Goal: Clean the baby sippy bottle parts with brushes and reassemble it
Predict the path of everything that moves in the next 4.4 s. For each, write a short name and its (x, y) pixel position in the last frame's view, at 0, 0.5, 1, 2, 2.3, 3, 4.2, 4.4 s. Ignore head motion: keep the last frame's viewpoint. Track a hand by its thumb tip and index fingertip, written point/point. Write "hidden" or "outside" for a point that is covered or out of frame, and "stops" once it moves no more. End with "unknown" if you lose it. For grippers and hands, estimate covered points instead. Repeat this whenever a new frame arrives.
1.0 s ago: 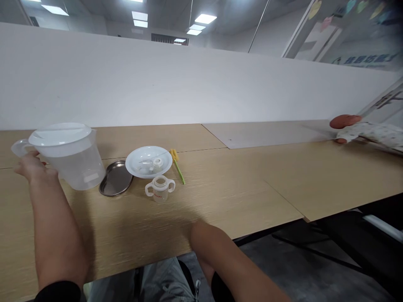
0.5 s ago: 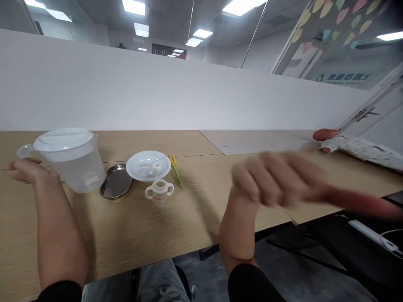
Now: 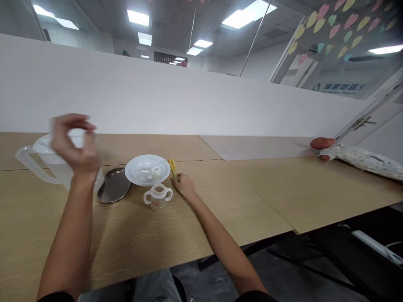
yellow sponge brush with green handle: (174, 171) (174, 170) (182, 166) (165, 167) (167, 165) (165, 166) (169, 164) (169, 166)
weighted straw with round white disc: (144, 173) (144, 173) (145, 173) (146, 150) (149, 147) (151, 147) (161, 153) (161, 154)
right hand: (174, 178)/(178, 178) (177, 179)/(175, 179) (182, 173)/(180, 173) (171, 178)/(166, 175) (172, 177)/(169, 174) (170, 177)/(167, 175) (174, 177)/(170, 175) (175, 178)/(170, 175)

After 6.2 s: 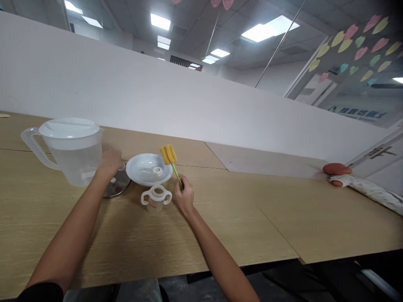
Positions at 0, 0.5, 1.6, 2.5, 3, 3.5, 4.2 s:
yellow sponge brush with green handle: (174, 167) (171, 167) (171, 171) (179, 173) (178, 179) (174, 184) (175, 185)
clear dome bottle cap: (146, 172) (146, 172) (164, 154) (181, 159) (181, 171) (180, 183) (183, 185)
right hand: (177, 180)/(174, 176) (176, 180)/(172, 177) (175, 183)/(171, 178) (179, 186)/(177, 177) (180, 187)/(175, 182) (170, 184)/(171, 185) (170, 184)/(171, 184)

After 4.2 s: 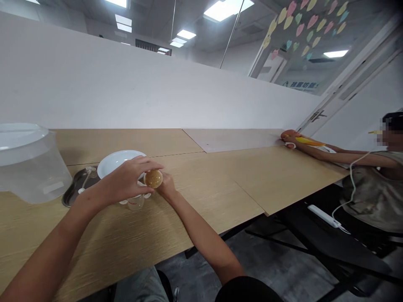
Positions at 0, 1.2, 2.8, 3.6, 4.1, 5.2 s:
yellow sponge brush with green handle: (156, 179) (159, 181) (155, 170) (153, 170) stops
clear dome bottle cap: (153, 178) (157, 179) hidden (88, 186) (83, 177) (83, 177)
clear silicone nipple: (129, 176) (129, 176) (129, 176) (129, 176) (132, 174) (133, 155)
right hand: (150, 178)/(151, 178) (150, 179)/(156, 183) (154, 175)/(159, 184) (155, 174)/(158, 183) (152, 171)/(160, 181) (153, 172)/(160, 180)

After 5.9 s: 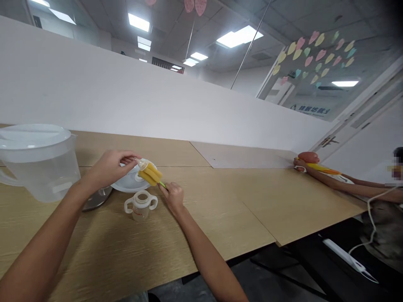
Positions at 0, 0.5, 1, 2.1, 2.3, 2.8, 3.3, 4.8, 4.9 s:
yellow sponge brush with green handle: (157, 180) (157, 182) (157, 182) (153, 185) (152, 186) (158, 180) (158, 180) (164, 172) (161, 176)
clear silicone nipple: (142, 164) (143, 167) (143, 169) (146, 177) (143, 179) (96, 180) hidden hidden hidden
white screw collar ring: (139, 176) (139, 176) (139, 176) (139, 176) (139, 176) (139, 176) (139, 176) (141, 156) (149, 159)
left hand: (141, 162)/(142, 160) (140, 163)/(141, 161) (141, 167)/(143, 164) (146, 177)/(145, 177) (144, 179)/(141, 179) (103, 183)/(89, 184) unknown

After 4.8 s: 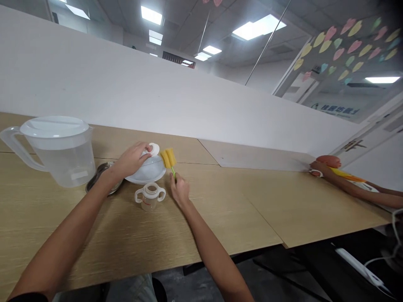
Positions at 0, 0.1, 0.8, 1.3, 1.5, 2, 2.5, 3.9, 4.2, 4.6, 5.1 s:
yellow sponge brush with green handle: (172, 167) (169, 170) (169, 177) (171, 173) (185, 163) (177, 164) (173, 165) (173, 163) (174, 161) (177, 157) (159, 165)
clear sippy bottle with white handles: (150, 196) (150, 196) (150, 196) (150, 196) (150, 196) (150, 196) (150, 196) (153, 198) (161, 176) (168, 165) (132, 147)
white screw collar ring: (153, 149) (160, 153) (170, 169) (163, 158) (145, 148) (148, 155) hidden (112, 183) stops
left hand: (152, 154)/(152, 154) (157, 155)/(157, 154) (168, 176)/(168, 162) (160, 167)/(161, 145) (147, 154)/(149, 141) (148, 160)/(153, 149) unknown
right hand: (171, 174)/(171, 181) (169, 175)/(170, 182) (168, 180)/(168, 186) (172, 177)/(172, 183) (183, 172)/(178, 174) (176, 177)/(171, 169) (176, 175)/(170, 171) (175, 174)/(170, 173) (172, 172)/(166, 176) (174, 169)/(172, 170) (166, 178)/(162, 173)

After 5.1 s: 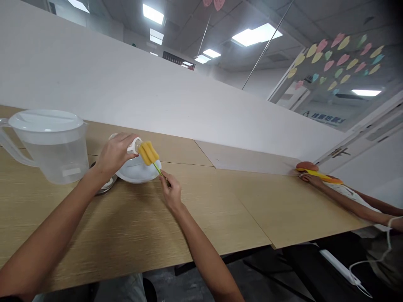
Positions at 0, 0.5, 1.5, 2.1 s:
clear sippy bottle with white handles: (127, 145) (133, 151) (145, 156) (142, 155)
left hand: (138, 150)/(140, 140) (140, 158)/(149, 156) (148, 171)/(161, 165) (144, 160)/(155, 161)

